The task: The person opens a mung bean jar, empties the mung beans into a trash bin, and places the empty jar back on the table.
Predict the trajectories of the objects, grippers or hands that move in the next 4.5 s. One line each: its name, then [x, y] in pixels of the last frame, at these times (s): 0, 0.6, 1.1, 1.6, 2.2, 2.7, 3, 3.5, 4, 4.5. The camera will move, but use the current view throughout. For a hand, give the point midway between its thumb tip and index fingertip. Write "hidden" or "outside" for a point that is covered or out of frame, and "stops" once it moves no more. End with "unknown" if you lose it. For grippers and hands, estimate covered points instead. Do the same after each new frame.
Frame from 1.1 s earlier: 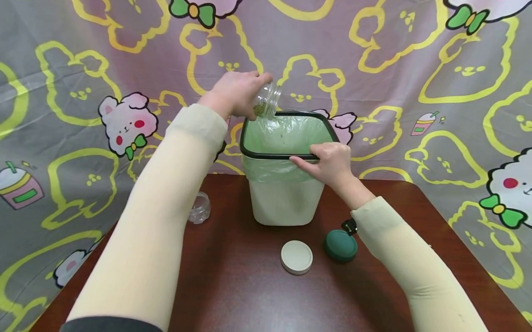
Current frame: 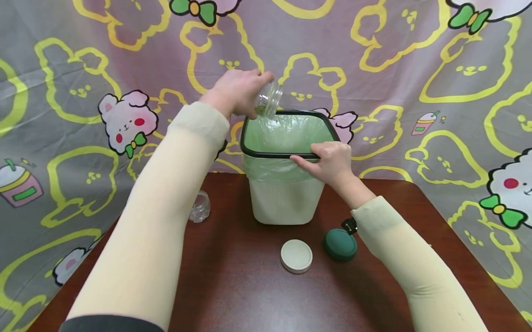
large clear plastic jar: [263, 97] [264, 98] [264, 97] [266, 92] [268, 95] [268, 94] [269, 97] [272, 96] [276, 95] [274, 101]
left hand: [262, 98] [263, 99] [263, 98] [265, 92] [262, 92] [261, 93] [265, 94] [270, 92] [276, 83] [278, 84]

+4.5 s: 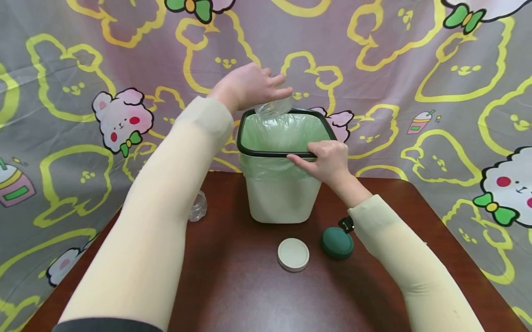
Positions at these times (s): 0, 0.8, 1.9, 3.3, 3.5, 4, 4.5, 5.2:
large clear plastic jar: [271, 100] [270, 99] [266, 90] [264, 78] [261, 79] [258, 82] [243, 85] [209, 94]
left hand: [275, 82] [271, 85] [266, 82] [265, 80] [264, 83] [263, 87] [250, 89] [217, 97]

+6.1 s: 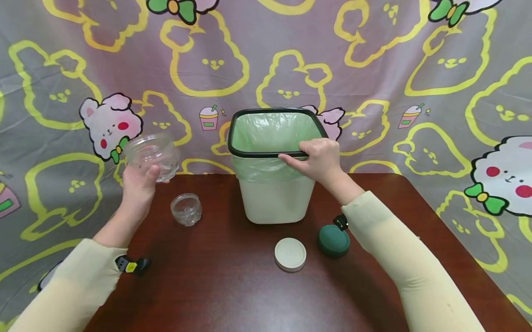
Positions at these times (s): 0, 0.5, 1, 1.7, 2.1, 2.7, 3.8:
large clear plastic jar: [153, 158] [157, 184] [175, 199] [198, 223] [206, 228] stops
left hand: [157, 154] [158, 180] [177, 197] [199, 222] [208, 229] [209, 231] [204, 226]

